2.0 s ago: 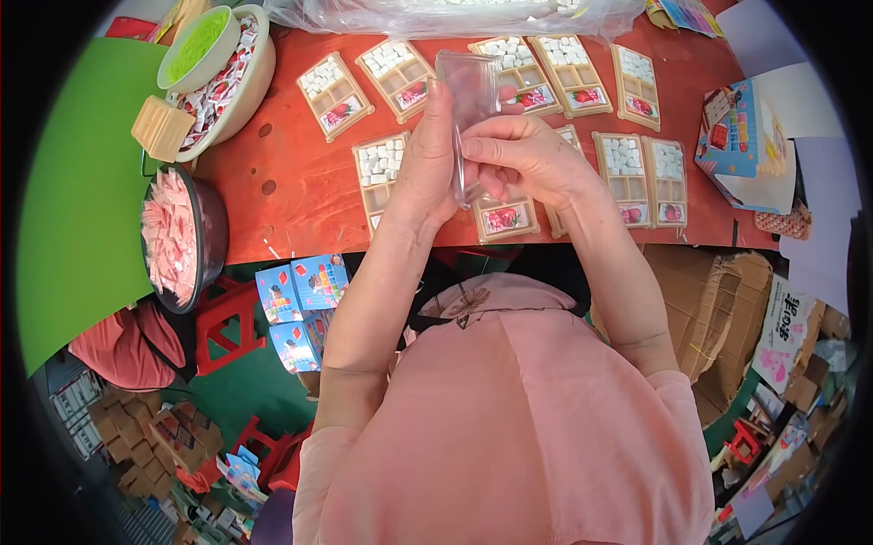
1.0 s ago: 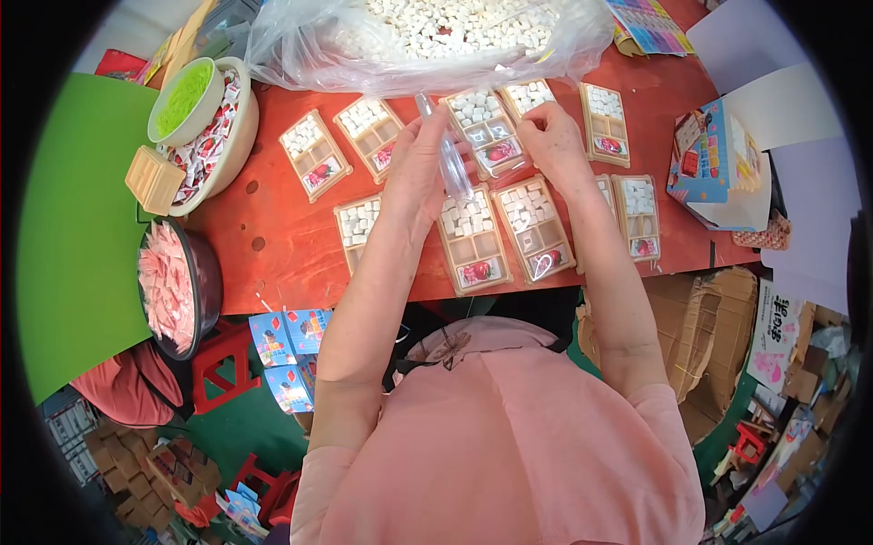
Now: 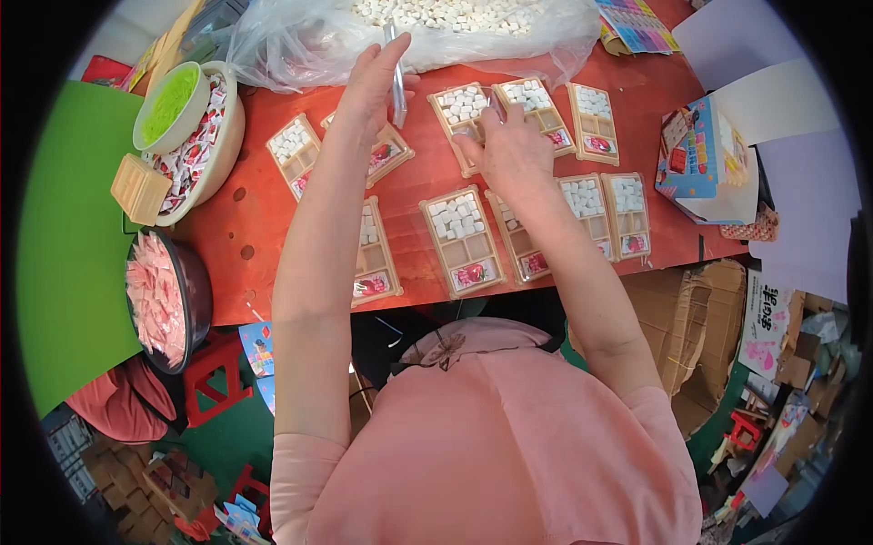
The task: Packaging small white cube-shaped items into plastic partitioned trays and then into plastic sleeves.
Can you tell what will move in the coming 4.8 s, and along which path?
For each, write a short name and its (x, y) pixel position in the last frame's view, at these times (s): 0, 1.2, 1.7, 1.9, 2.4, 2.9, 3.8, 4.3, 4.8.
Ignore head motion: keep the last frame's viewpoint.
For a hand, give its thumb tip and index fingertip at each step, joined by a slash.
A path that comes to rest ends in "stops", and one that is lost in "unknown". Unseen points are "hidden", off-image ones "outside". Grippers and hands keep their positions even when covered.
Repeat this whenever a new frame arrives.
stack of clear plastic lids: (396, 75) (414, 143) (495, 150) (499, 143) (503, 145) (475, 70) (500, 125) (511, 135) (506, 133)
clear plastic lid: (468, 125) (437, 118) stops
clear plastic lid: hidden hidden hidden hidden (539, 122) (556, 138) (537, 114) (548, 115) (547, 119)
left hand: (407, 35)/(395, 48) (379, 88)/(416, 100) (466, 111)/(505, 120) (467, 107)/(503, 112) (506, 96)/(505, 112) (469, 17)/(477, 39) (511, 75)/(516, 100) (513, 84)/(527, 110) (507, 81)/(523, 106)
right hand: (462, 141)/(491, 122) (452, 118)/(451, 111) (491, 177)/(481, 182) (494, 171)/(485, 176) (572, 141)/(566, 132) (579, 130)/(565, 116) (521, 151)/(552, 120) (541, 152)/(564, 114) (542, 156)/(566, 126)

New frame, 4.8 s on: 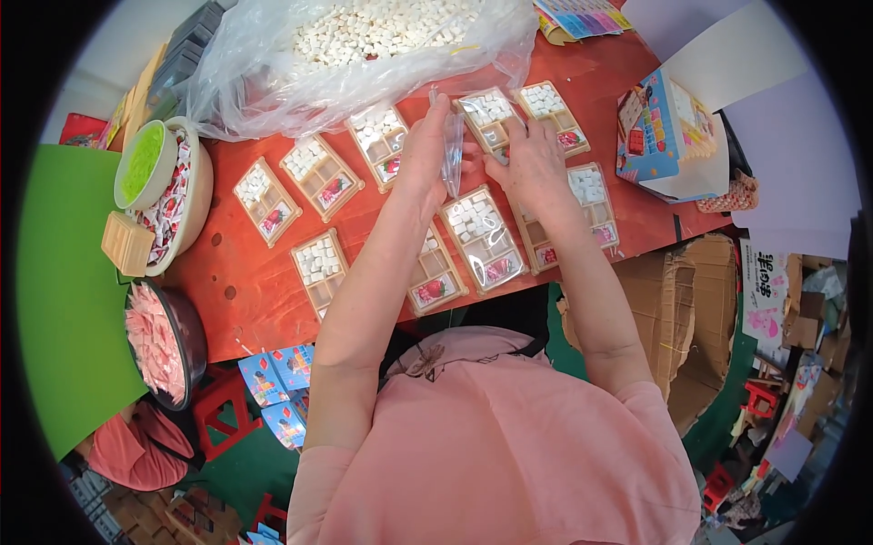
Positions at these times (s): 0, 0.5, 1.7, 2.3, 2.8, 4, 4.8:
stack of clear plastic lids: (450, 144) (430, 121) (470, 140) (484, 143) (512, 132) (495, 138) hidden
clear plastic lid: (491, 123) (459, 110) (456, 121) stops
left hand: (442, 94)/(465, 114) (420, 74)/(432, 89) (422, 100)/(475, 101) (455, 105)/(488, 99) (536, 113)/(516, 103) (478, 112)/(497, 115) (138, 258)/(124, 257)
right hand: (493, 161)/(514, 126) (455, 147)/(471, 115) (460, 175)/(452, 167) (474, 173)/(465, 176) (576, 123)/(577, 127) (533, 115)/(537, 88) (445, 209)/(436, 192)

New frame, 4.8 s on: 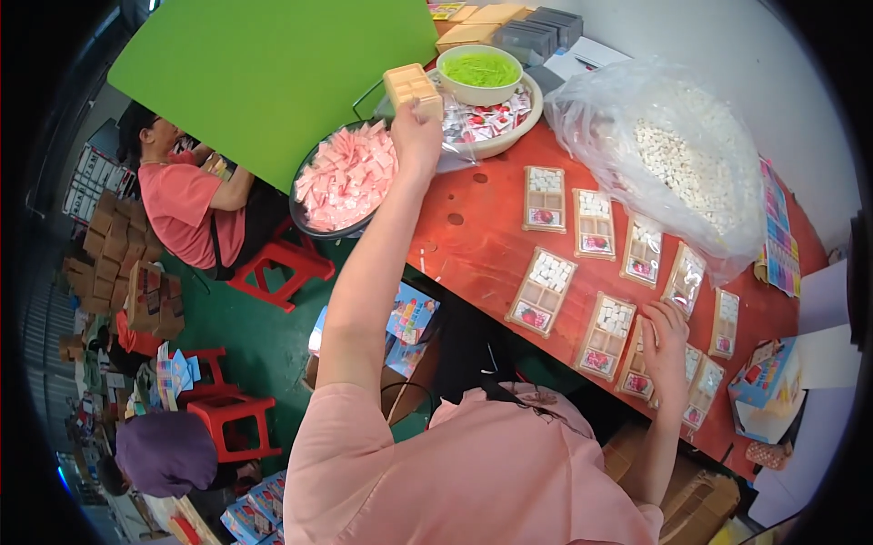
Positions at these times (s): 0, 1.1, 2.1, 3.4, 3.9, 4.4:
large plastic bag of white cubes: (668, 157) (668, 168) (672, 169) (663, 161) (656, 166) (658, 171)
left hand: (427, 116)/(414, 100) (560, 122)/(564, 110) (652, 168)/(661, 167) (614, 169)/(627, 155) (621, 167)/(619, 162) (620, 164)/(620, 160)
right hand: (647, 323)/(649, 309) (668, 214)/(679, 192) (681, 220)/(685, 219) (684, 205)/(682, 206) (653, 200)/(659, 195) (643, 188)/(654, 179)

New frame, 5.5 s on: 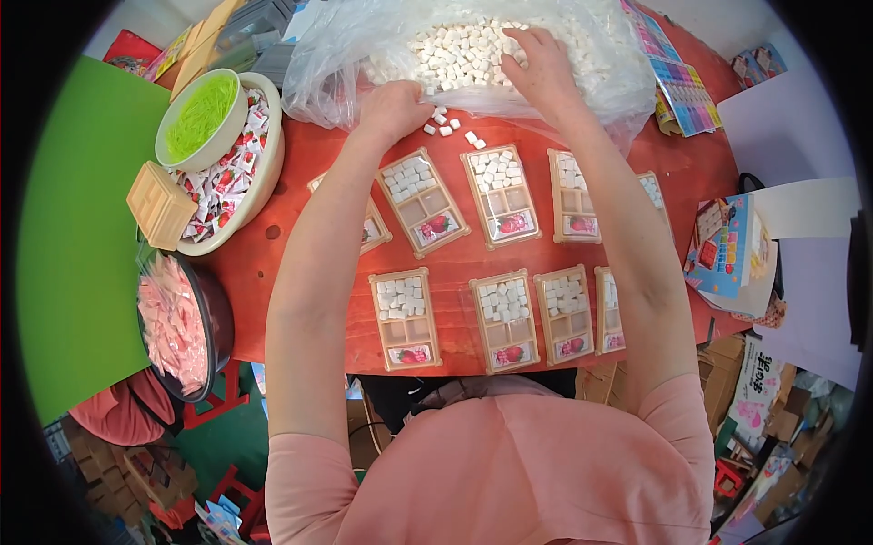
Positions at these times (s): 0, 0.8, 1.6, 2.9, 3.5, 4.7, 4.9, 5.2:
filled tan partitioned tray: (362, 221) (362, 221) (362, 221) (362, 221) (352, 223) (343, 236) (334, 244) (334, 244)
filled tan partitioned tray: (421, 202) (421, 202) (421, 202) (421, 202) (421, 202) (405, 209) stops
left hand: (426, 109)/(410, 107) (409, 113)/(398, 111) (402, 112)/(397, 108) (506, 109)/(506, 79) (352, 175)/(336, 159) (343, 206)/(328, 182) (313, 247)/(307, 237) (322, 291)/(314, 281)
right hand: (505, 52)/(506, 37) (480, 83)/(474, 69) (425, 138)/(421, 131) (572, 120)/(563, 106) (474, 186)/(483, 151) (420, 214)/(428, 198) (425, 241)/(451, 246) (441, 269)/(437, 259)

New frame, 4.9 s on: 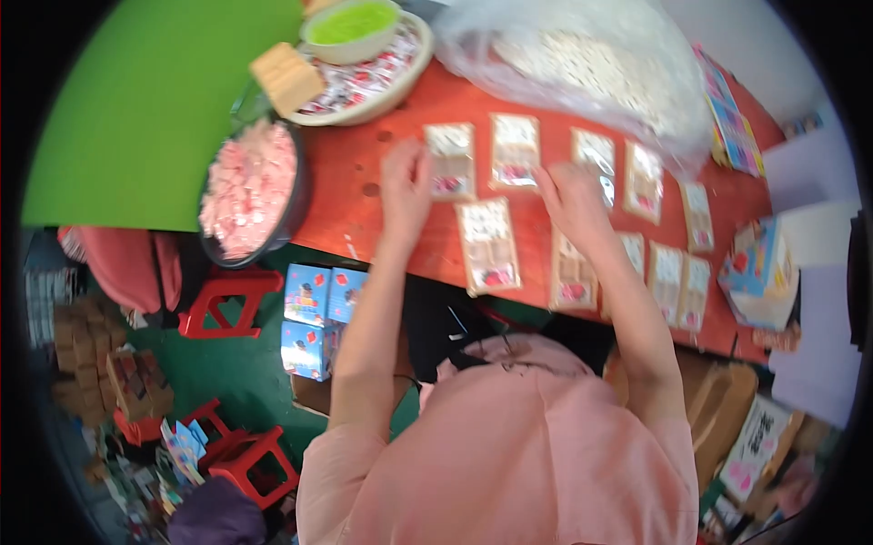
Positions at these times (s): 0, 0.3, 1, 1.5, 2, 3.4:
colorful label sheet: (730, 116) (730, 116) (731, 120) (696, 94) (590, 52) (563, 56)
left hand: (425, 158)/(421, 148) (419, 198)/(414, 188) (426, 151)/(431, 141) (608, 79)/(628, 101) (532, 89)/(542, 77) (509, 89)/(514, 89)
right hand: (534, 170)/(551, 184) (537, 202)/(535, 194) (730, 164)/(732, 158) (703, 165)/(704, 157) (624, 124)/(625, 117) (522, 88)/(519, 89)

